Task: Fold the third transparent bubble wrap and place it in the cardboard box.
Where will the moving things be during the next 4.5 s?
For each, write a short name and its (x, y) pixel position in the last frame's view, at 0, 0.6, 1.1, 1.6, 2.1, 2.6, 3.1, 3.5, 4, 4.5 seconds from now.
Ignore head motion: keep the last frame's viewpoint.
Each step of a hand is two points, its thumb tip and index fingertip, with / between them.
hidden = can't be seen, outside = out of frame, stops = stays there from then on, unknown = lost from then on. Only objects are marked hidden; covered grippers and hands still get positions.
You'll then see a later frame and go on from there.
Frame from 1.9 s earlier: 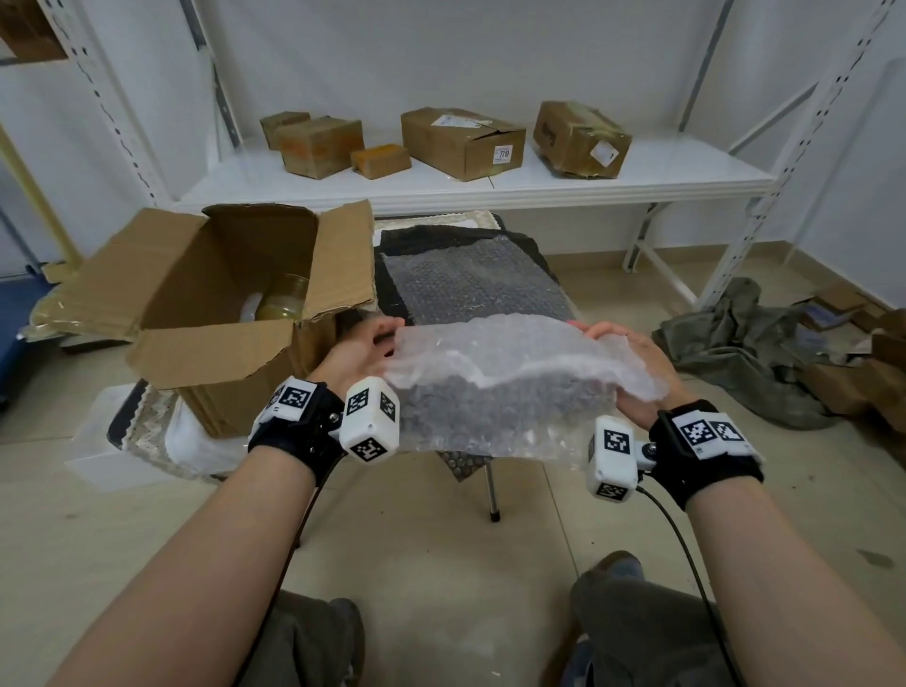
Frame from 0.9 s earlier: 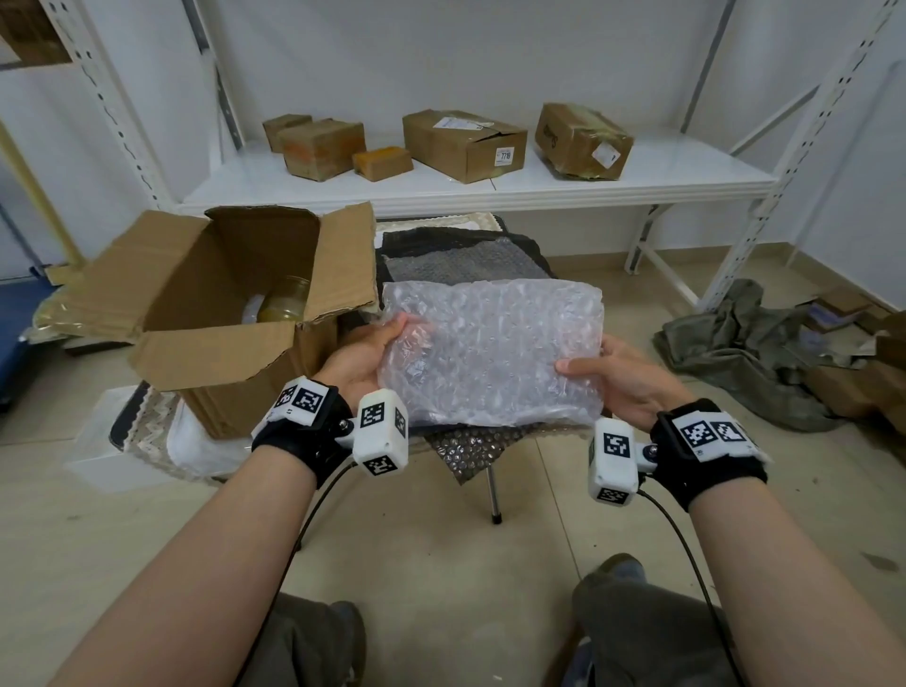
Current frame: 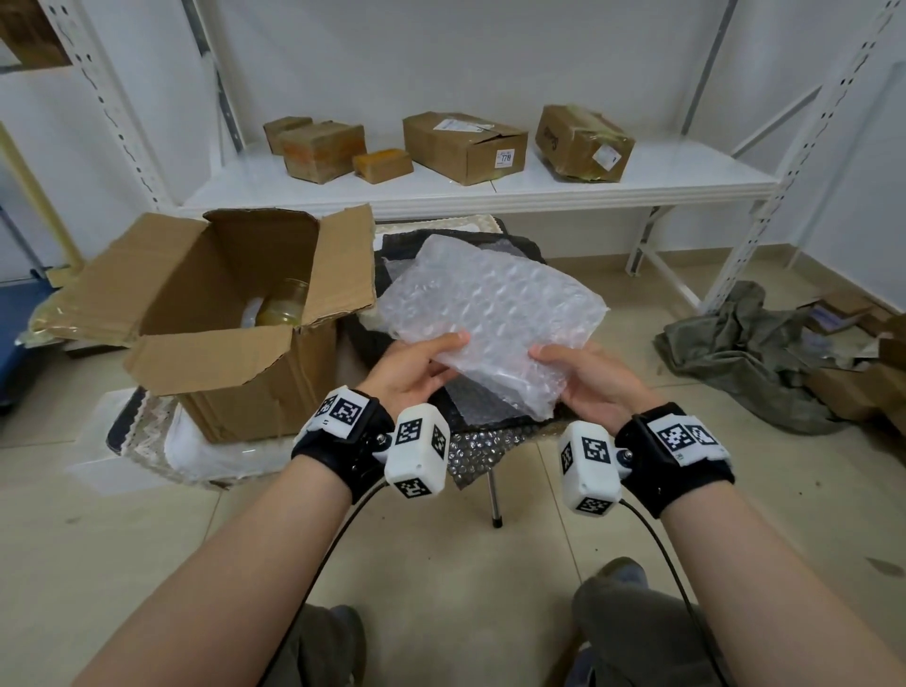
large-bubble clear bubble wrap: (491, 320) (501, 352) (500, 333) (471, 340) (484, 342) (505, 313) (539, 263) (539, 313) (554, 315) (544, 329)
left hand: (466, 337)/(456, 321) (470, 353)/(475, 343) (461, 340)/(471, 338) (446, 320)/(428, 317) (440, 297)/(449, 308) (426, 342)/(433, 327) (449, 333)/(455, 322) (447, 338)/(453, 310) (517, 368)/(548, 365) (485, 331)/(467, 320)
right hand: (532, 350)/(529, 330) (528, 368)/(517, 351) (538, 353)/(526, 320) (522, 350)/(510, 320) (554, 333)/(536, 325) (598, 344)/(599, 345) (557, 343)/(555, 324) (583, 350)/(574, 348) (591, 299)/(537, 319) (534, 359)/(525, 339)

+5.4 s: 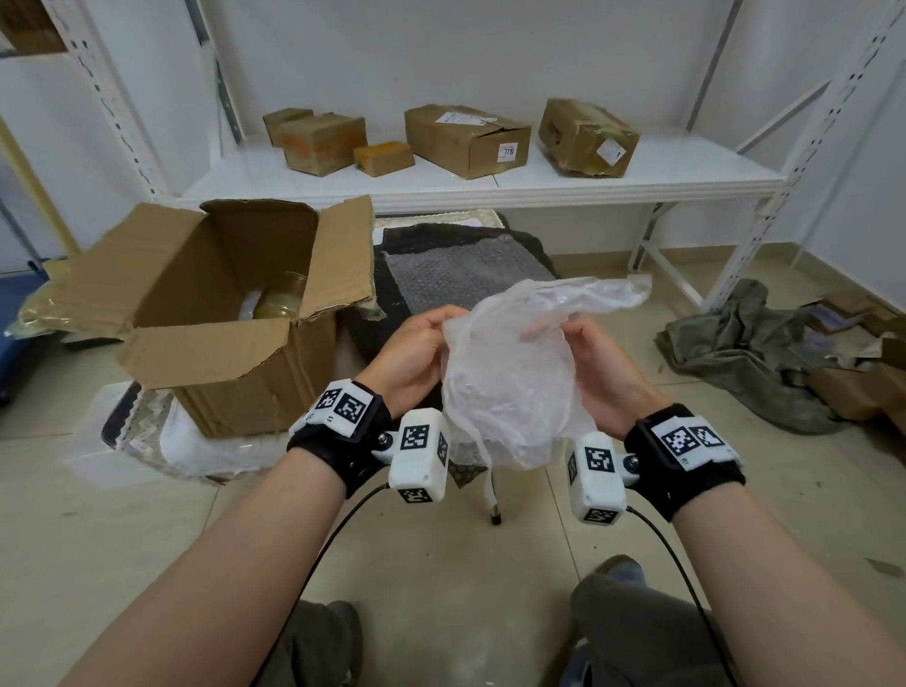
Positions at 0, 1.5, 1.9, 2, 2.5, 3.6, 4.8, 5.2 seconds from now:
large-bubble clear bubble wrap: (517, 365) (513, 336) (524, 287) (509, 308) (508, 352) (509, 335) (551, 338) (534, 328)
left hand: (468, 337)/(481, 331) (456, 323)/(462, 316) (410, 320)/(425, 306) (393, 289)/(431, 302) (431, 320)/(440, 328) (421, 296)/(431, 324) (558, 347)/(552, 375) (518, 365)/(515, 336)
right hand: (547, 327)/(518, 335) (556, 359)/(549, 342) (585, 340)/(568, 339) (607, 302)/(584, 321) (574, 338)/(563, 346) (578, 333)/(574, 332) (530, 308)/(509, 313) (532, 315)/(527, 311)

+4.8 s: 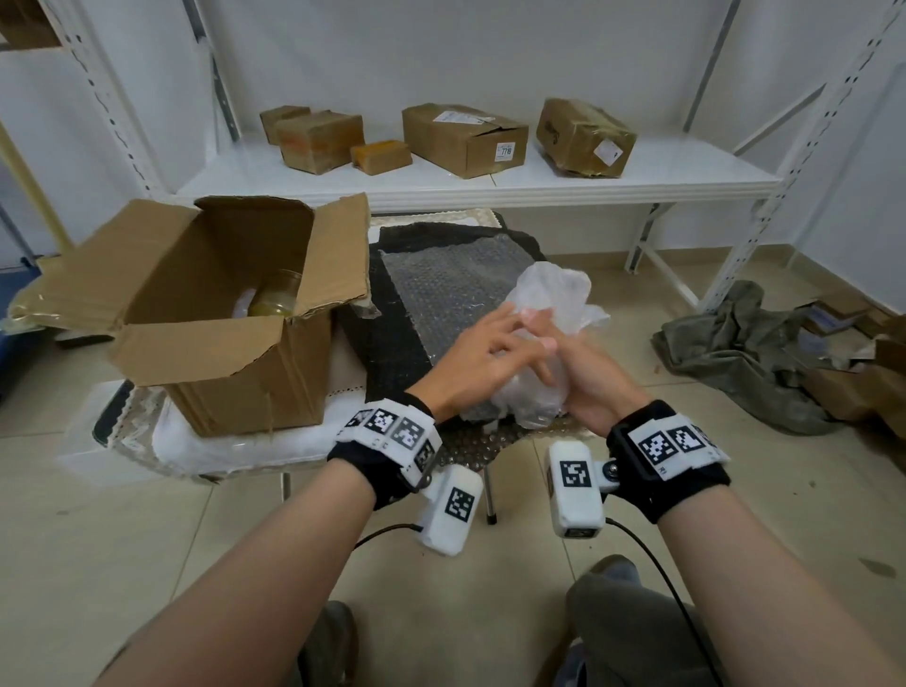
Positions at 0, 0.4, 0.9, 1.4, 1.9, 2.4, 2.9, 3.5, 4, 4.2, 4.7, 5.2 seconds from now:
large-bubble clear bubble wrap: (546, 337) (530, 328) (517, 320) (530, 316) (563, 276) (401, 124) (254, 178) (246, 211) (253, 212) (250, 204) (261, 260) (289, 256)
open cardboard box: (224, 310) (224, 310) (224, 310) (224, 310) (224, 310) (224, 310) (224, 310) (224, 310) (224, 310) (224, 310) (237, 326) (253, 343)
left hand: (553, 346)/(548, 375) (513, 365)/(511, 335) (486, 343)/(485, 322) (520, 345)/(513, 326) (521, 311)/(524, 298) (336, 133)/(357, 127) (232, 217)/(226, 137) (230, 197)/(174, 167) (185, 240)/(192, 228) (189, 231)/(210, 192) (196, 253)/(232, 199) (201, 248)/(251, 198)
right hand: (526, 308)/(504, 313) (527, 314)/(523, 311) (543, 300)/(545, 292) (544, 324)/(552, 313) (629, 269)/(596, 265) (446, 175)/(452, 154) (291, 193)/(301, 176) (283, 225)/(293, 205) (283, 206)/(291, 200) (286, 214)/(299, 206) (302, 269)/(304, 263) (336, 265)/(330, 249)

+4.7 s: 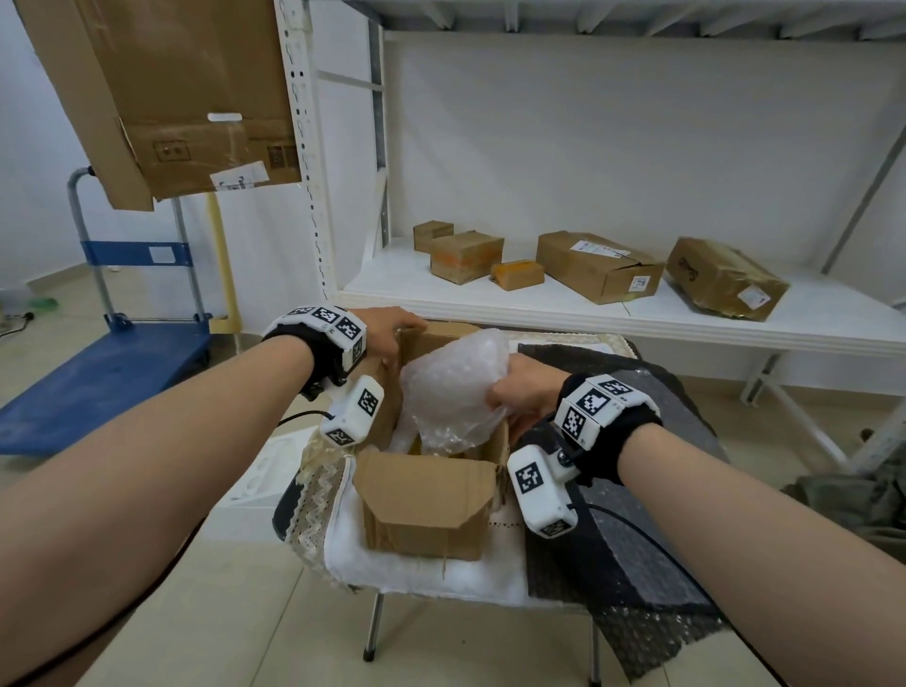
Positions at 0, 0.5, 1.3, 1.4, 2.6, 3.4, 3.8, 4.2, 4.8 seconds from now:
large-bubble clear bubble wrap: (453, 388) (497, 400) (505, 451) (504, 452) (475, 411) (479, 435) (475, 437) (468, 430) (475, 422)
open cardboard box: (432, 453) (476, 494) (492, 522) stops
left hand: (390, 368)/(423, 322) (411, 374)/(452, 332) (452, 450)/(480, 439) (454, 454)/(473, 441) (458, 408)/(449, 395) (452, 445)/(453, 384) (436, 438)/(445, 416) (449, 449)/(451, 429) (433, 509)/(436, 468)
right hand: (491, 404)/(486, 394) (547, 421)/(532, 398) (549, 471)/(527, 443) (551, 470)/(528, 441) (508, 449)/(503, 413) (518, 450)/(508, 439) (518, 477)/(521, 431) (491, 466)/(484, 451) (512, 468)/(507, 452)

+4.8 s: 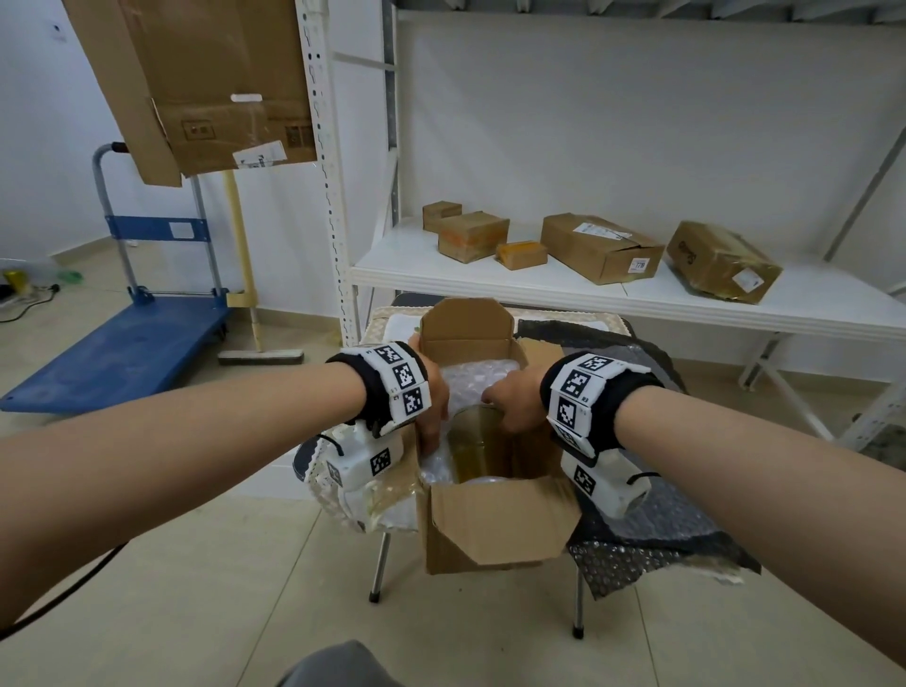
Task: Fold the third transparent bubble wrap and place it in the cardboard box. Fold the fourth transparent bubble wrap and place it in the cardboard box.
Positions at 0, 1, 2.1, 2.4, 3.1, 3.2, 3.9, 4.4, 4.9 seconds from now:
small-bubble clear bubble wrap: (668, 510) (668, 510) (668, 510) (668, 510) (668, 510) (668, 510) (690, 445) (743, 463) (707, 486)
open cardboard box: (484, 458) (484, 458) (463, 420) (459, 419) (471, 415) stops
left hand: (433, 452)/(437, 422) (445, 436)/(444, 401) (399, 388)/(418, 315) (408, 392)/(424, 343) (660, 435)/(634, 411) (678, 493)/(649, 459) (631, 514)/(628, 497) (660, 435)/(660, 448) (621, 474)/(606, 458)
right hand: (502, 420)/(499, 408) (509, 409)/(510, 397) (521, 376)/(554, 348) (503, 379)/(518, 383) (702, 435)/(705, 442) (709, 453)/(706, 457) (738, 473)/(732, 478) (802, 454)/(795, 446) (724, 471)/(730, 474)

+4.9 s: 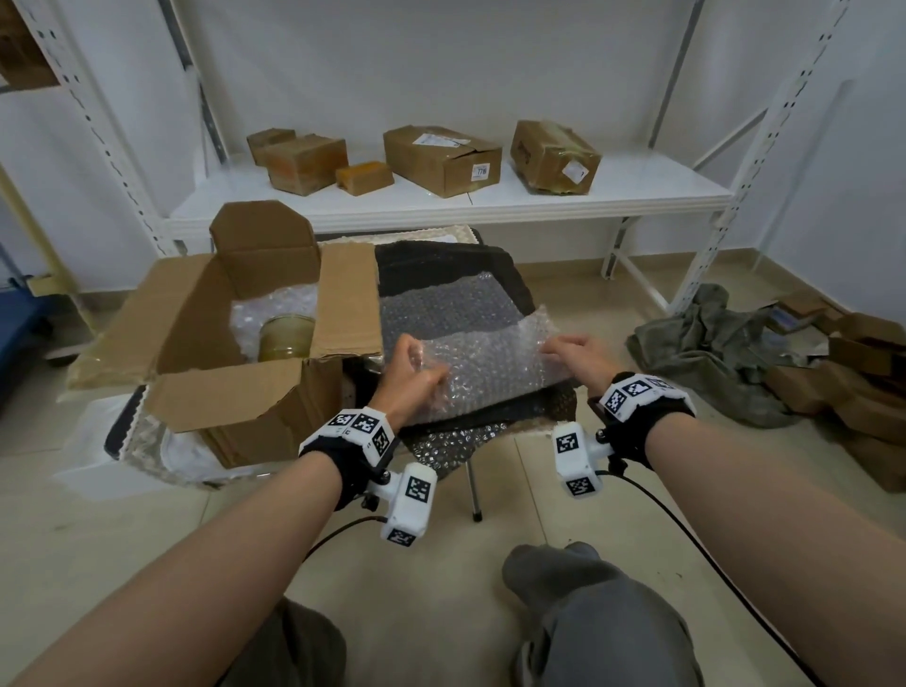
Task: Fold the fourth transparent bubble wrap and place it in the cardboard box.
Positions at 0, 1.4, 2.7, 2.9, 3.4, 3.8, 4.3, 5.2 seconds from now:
small-bubble clear bubble wrap: (474, 354) (517, 333) (543, 296) (559, 314) (523, 189) (331, 117) (228, 223) (216, 241)
left hand: (443, 369)/(427, 357) (498, 350)/(506, 350) (580, 349)/(566, 308) (555, 343)/(557, 316) (500, 251)/(492, 235) (307, 208)/(306, 191) (221, 218)/(217, 199) (221, 243)/(219, 252)
right hand: (532, 344)/(545, 347) (520, 309)/(510, 321) (581, 269)/(528, 294) (553, 314)/(546, 311) (517, 189)/(514, 194) (323, 223)/(327, 198) (262, 296)/(265, 273) (219, 297)/(228, 298)

